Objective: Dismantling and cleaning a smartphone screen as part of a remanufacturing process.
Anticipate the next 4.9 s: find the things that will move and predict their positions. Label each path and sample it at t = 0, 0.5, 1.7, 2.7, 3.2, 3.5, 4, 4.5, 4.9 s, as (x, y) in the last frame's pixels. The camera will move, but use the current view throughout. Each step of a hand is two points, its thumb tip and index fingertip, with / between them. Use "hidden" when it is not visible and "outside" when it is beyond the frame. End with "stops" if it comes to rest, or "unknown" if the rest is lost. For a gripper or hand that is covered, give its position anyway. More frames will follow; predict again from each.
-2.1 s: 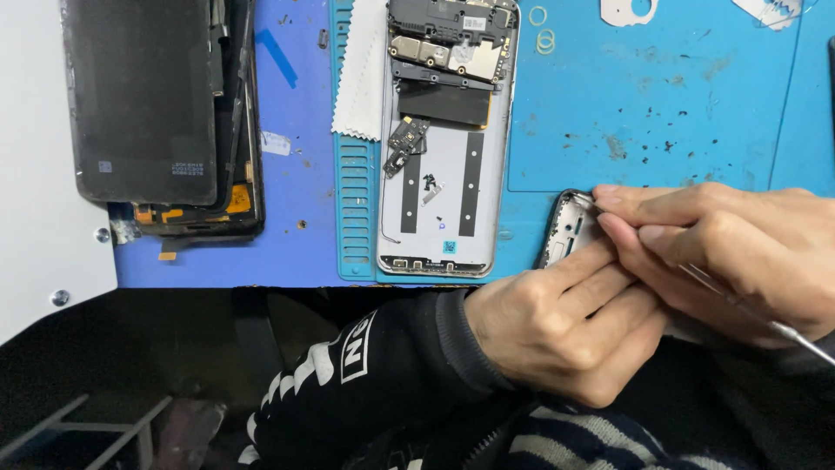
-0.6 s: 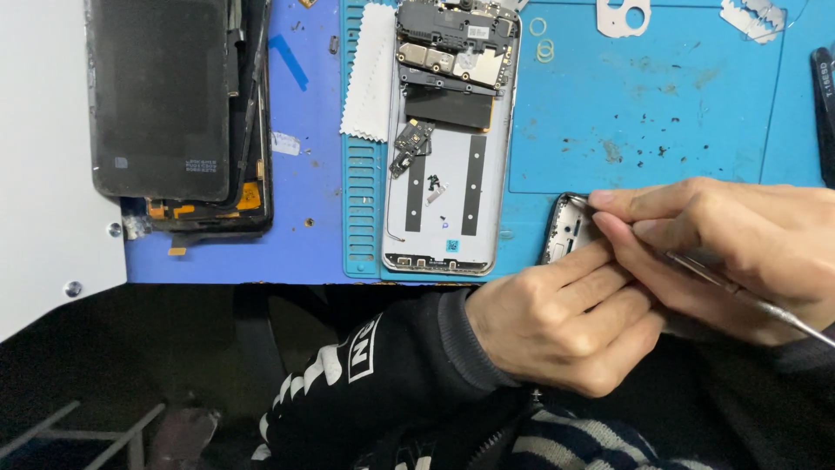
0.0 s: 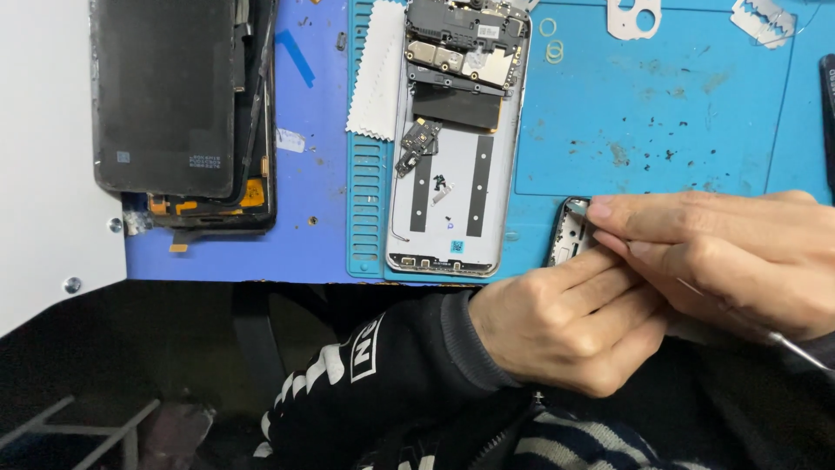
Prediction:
thin metal scraping tool: (705, 291) (703, 282) (704, 286) (604, 186) (551, 224) (559, 215) (668, 182) (730, 146) (742, 214)
silver phone frame with black rim: (651, 275) (648, 273) (651, 272) (665, 284) (650, 279) (663, 287) (679, 286) (661, 283) (656, 276)
left hand: (638, 323)/(637, 303) (635, 319)/(625, 305) (628, 324)/(625, 308) (653, 334)/(675, 314) (644, 307)/(649, 298) (657, 317)/(668, 298) (641, 322)/(685, 295) (646, 327)/(673, 297) (664, 312)/(662, 288)
right hand: (629, 260)/(637, 232) (605, 229)/(664, 246) (603, 225)/(651, 243) (585, 204)/(606, 184) (606, 209)/(616, 179) (602, 200)/(619, 181) (654, 211)/(685, 171) (676, 182)/(678, 144) (725, 225)/(711, 192)

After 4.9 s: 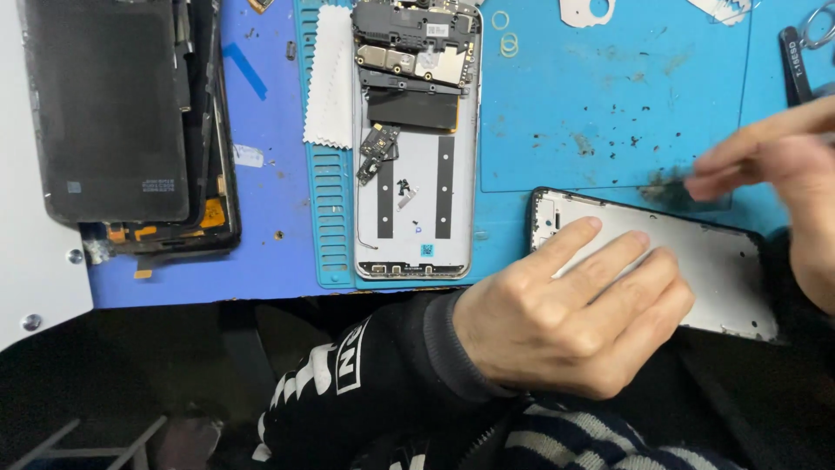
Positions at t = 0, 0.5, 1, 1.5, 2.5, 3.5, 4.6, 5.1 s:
thin metal scraping tool: (740, 193) (756, 282) (742, 277) (763, 271) (763, 280) (776, 272) (757, 277) (767, 284)
left hand: (663, 300)/(661, 276) (640, 312)/(650, 277) (632, 312)/(654, 279) (643, 320)/(658, 281) (646, 317)/(661, 278) (646, 315)/(650, 287) (641, 325)/(654, 281) (641, 325)/(650, 283)
right hand: (719, 204)/(705, 170) (669, 223)/(696, 228) (662, 261)/(685, 248) (714, 262)/(678, 236) (721, 281)/(674, 251) (711, 261)/(697, 246) (702, 275)/(664, 242) (708, 284)/(673, 254)

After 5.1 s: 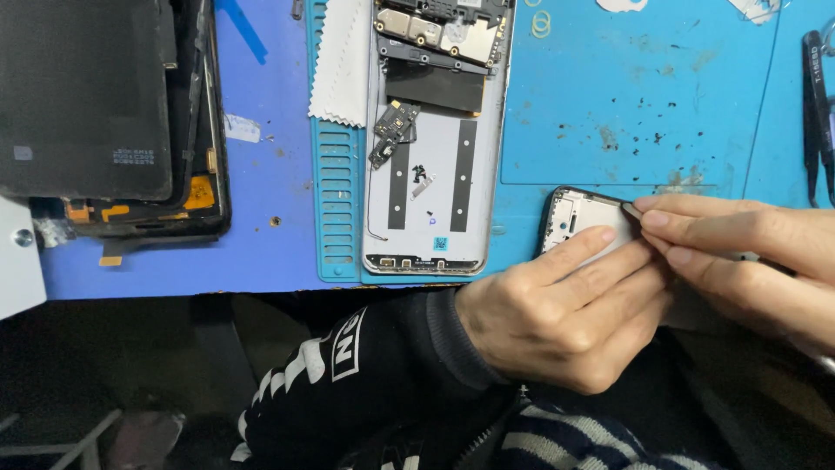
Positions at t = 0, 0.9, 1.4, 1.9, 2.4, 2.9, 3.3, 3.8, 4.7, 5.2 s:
thin metal scraping tool: (754, 275) (724, 284) (741, 287) (738, 292) (722, 286) (737, 284) (743, 287) (740, 290) (740, 286) (723, 284)
right hand: (696, 275)/(664, 245) (676, 265)/(639, 223) (702, 255)/(662, 228) (689, 267)/(644, 236) (683, 262)/(647, 225) (699, 253)/(661, 229) (682, 265)/(661, 238) (682, 257)/(645, 228) (687, 255)/(648, 231) (669, 269)/(636, 227)

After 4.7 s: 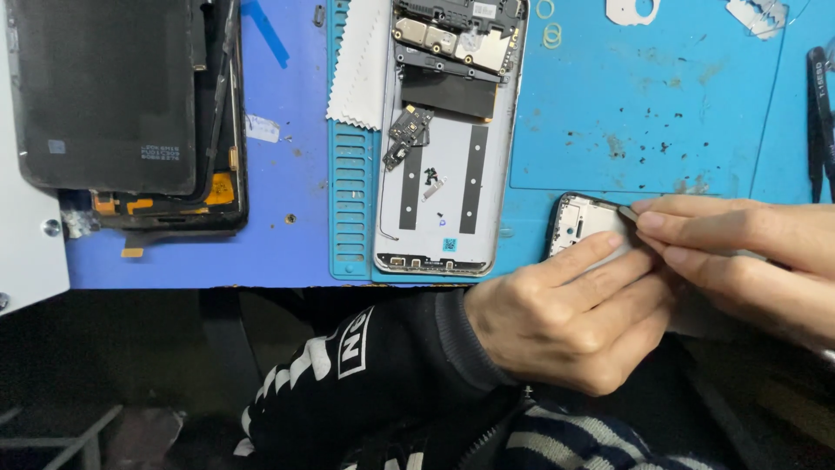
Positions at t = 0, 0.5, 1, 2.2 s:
thin metal scraping tool: (748, 294) (730, 291) (713, 283) (729, 285)
right hand: (694, 262)/(656, 237) (676, 275)/(645, 233) (670, 272)/(640, 239) (684, 264)/(642, 233)

